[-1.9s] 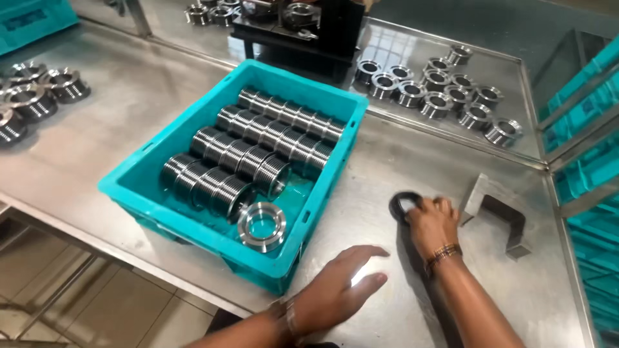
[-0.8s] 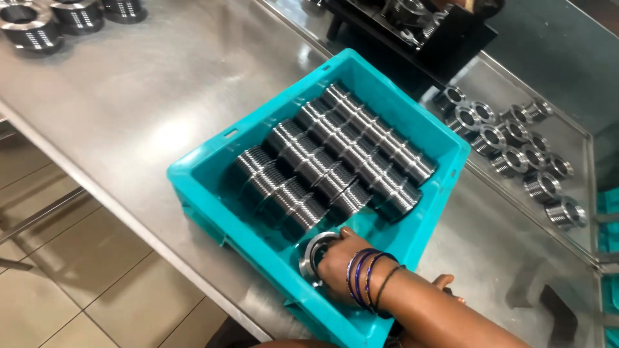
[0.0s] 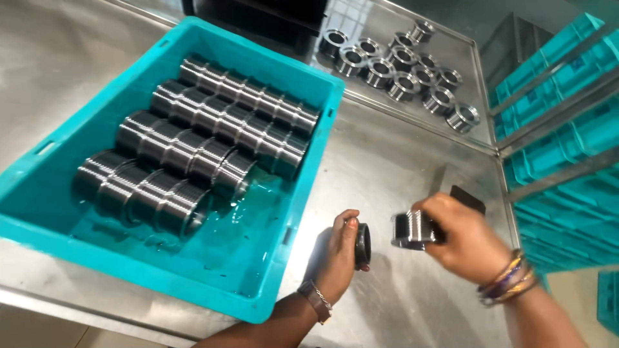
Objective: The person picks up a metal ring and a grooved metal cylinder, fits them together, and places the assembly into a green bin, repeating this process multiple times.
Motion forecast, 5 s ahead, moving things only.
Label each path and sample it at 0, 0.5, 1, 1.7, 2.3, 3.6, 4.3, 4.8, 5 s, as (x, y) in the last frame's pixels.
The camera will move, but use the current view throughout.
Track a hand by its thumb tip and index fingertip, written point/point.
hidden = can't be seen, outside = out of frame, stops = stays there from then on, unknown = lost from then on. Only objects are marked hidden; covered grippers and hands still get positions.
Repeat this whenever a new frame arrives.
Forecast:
black ring gauge: (362, 246) (372, 245) (374, 237) (378, 243) (391, 241) (369, 245) (368, 246) (373, 243) (376, 249)
grooved metal cylinder: (415, 230) (400, 249) (384, 251) (392, 252) (399, 255) (467, 209) (461, 206) (442, 241) (411, 206)
left hand: (350, 218)/(359, 213) (365, 223)/(373, 219) (370, 224)/(378, 215) (372, 224)/(378, 215) (383, 239)/(388, 209) (357, 222)/(369, 216) (358, 222)/(368, 215) (361, 218)/(370, 213) (364, 228)/(374, 221)
right hand: (423, 239)/(416, 212) (421, 243)/(415, 226) (400, 244)/(395, 224) (386, 277)/(397, 230) (405, 248)/(395, 229) (452, 220)/(463, 213) (449, 220)/(457, 205) (434, 254)/(439, 245) (409, 221)/(409, 212)

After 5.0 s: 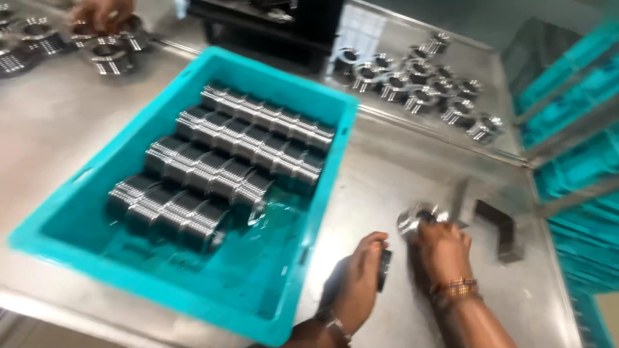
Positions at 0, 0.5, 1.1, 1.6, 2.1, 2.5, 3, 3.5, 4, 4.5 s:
black ring gauge: (384, 268) (380, 278) (378, 263) (383, 259) (375, 256) (387, 261) (381, 256) (379, 258) (383, 261) (382, 254)
grooved metal cylinder: (422, 223) (420, 197) stops
grooved metal cylinder: (251, 193) (246, 194) (422, 201) (404, 261) (389, 263) (399, 271) (443, 270) (475, 237) (481, 225) (437, 249)
left hand: (371, 246)/(382, 238) (372, 252)/(381, 248) (367, 240)/(381, 234) (366, 239)/(381, 228) (363, 242)/(378, 225) (381, 255)/(391, 228) (363, 239)/(378, 225) (365, 239)/(377, 229) (369, 242)/(380, 230) (367, 235)/(380, 224)
right hand: (420, 239)/(420, 229) (262, 200)/(234, 177) (431, 190)/(433, 163) (404, 283)/(427, 254) (380, 285)/(410, 241) (399, 267)/(403, 241) (435, 278)/(463, 250) (466, 249)/(476, 238) (470, 237)/(480, 225) (433, 265)/(438, 256)

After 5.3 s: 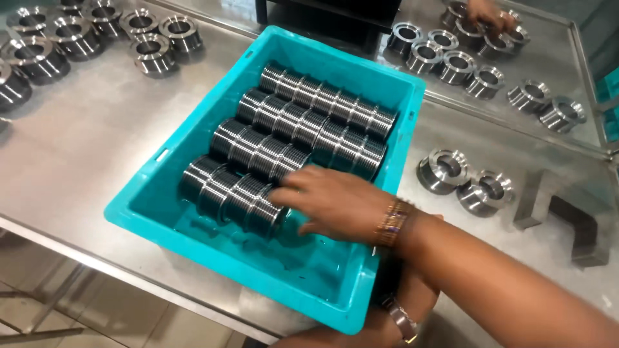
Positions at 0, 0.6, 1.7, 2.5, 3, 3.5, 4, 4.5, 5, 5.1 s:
black ring gauge: (448, 252) (446, 255) (454, 251) (458, 253) (480, 260) (442, 251) (442, 255) stops
grooved metal cylinder: (268, 215) (439, 191) (475, 261) (481, 262) (484, 269) (530, 256) (554, 237) (570, 219) (493, 230) (492, 224)
left hand: (441, 242)/(443, 229) (432, 233)/(449, 229) (445, 235)/(455, 222) (447, 235)/(463, 223) (478, 259)/(482, 224) (419, 222)/(442, 219) (423, 225)/(443, 223) (427, 229)/(443, 223) (423, 227)/(444, 219) (427, 227)/(449, 222)
right hand: (307, 231)/(280, 199) (446, 189)/(458, 151) (454, 278)/(482, 233) (456, 280)/(483, 242) (503, 265)/(476, 235) (504, 272)/(543, 236) (535, 248)/(550, 237) (538, 235)/(557, 217) (467, 236)/(490, 206) (463, 225)/(490, 185)

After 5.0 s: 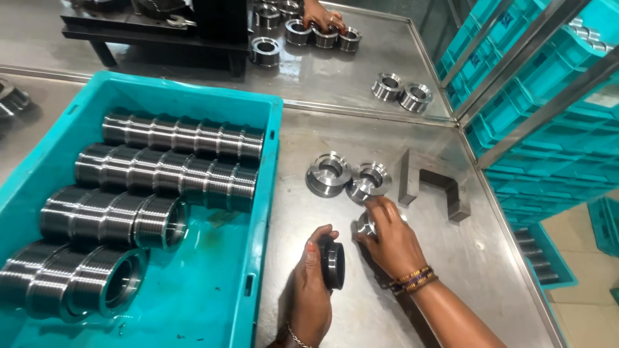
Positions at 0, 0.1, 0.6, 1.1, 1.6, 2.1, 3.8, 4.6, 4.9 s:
black ring gauge: (334, 264) (336, 266) (331, 266) (334, 270) (352, 277) hidden hidden (330, 278) (329, 277)
grooved metal cylinder: (368, 182) (370, 183) (368, 218) (379, 258) (348, 125) (294, 69) (278, 59) stops
grooved metal cylinder: (370, 227) (369, 221) (400, 239) (432, 257) (369, 159) (326, 93) (308, 72) stops
grooved metal cylinder: (161, 221) (161, 221) (161, 221) (161, 221) (161, 221) (161, 221) (161, 221) (321, 174) (380, 258)
left hand: (307, 245)/(329, 229) (310, 245)/(334, 231) (306, 246)/(329, 231) (307, 245)/(329, 234) (331, 269)/(347, 256) (353, 279)/(366, 266) (353, 243)/(359, 239) (310, 256)/(329, 244) (305, 256)/(327, 243)
right hand: (359, 236)/(369, 202) (353, 226)/(365, 183) (384, 251)/(371, 219) (379, 281)/(392, 260) (353, 144)/(371, 137) (304, 84)/(307, 71) (183, 202)/(153, 178) (308, 167)/(299, 133) (371, 282)/(380, 239)

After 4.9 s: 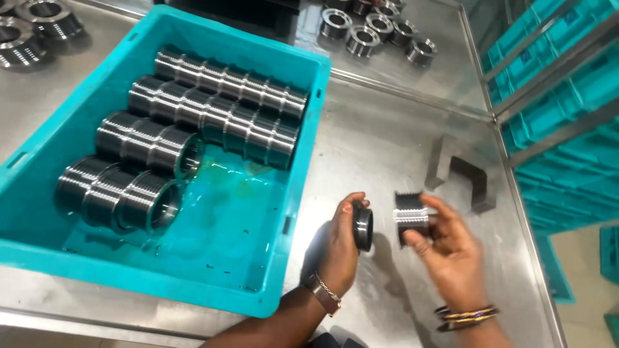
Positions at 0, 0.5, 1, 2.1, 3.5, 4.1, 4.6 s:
black ring gauge: (364, 228) (359, 211) (353, 216) (355, 230) stops
grooved metal cylinder: (412, 218) (374, 214) hidden (365, 232) (435, 222) (457, 187) (456, 182)
left hand: (344, 205)/(364, 198) (346, 202)/(368, 189) (331, 178)/(350, 168) (348, 221)/(355, 197) (333, 204)/(349, 195) (339, 203)/(352, 198) (335, 207)/(351, 198)
right hand: (408, 235)/(422, 197) (373, 246)/(395, 208) unknown

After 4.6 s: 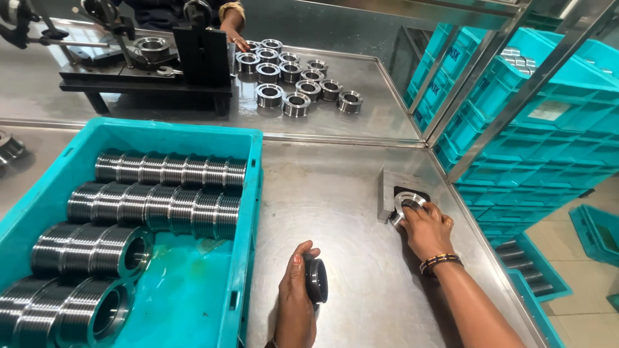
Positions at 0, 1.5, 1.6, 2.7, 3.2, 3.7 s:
grooved metal cylinder: (409, 209) (309, 180) stops
grooved metal cylinder: (126, 251) (130, 245) (137, 251) (340, 276) (338, 272) (344, 275)
right hand: (402, 224)/(404, 210) (123, 245)/(106, 242) (127, 244)/(110, 240) (349, 265)/(337, 245) (340, 305)/(332, 248) (336, 283)/(334, 247)

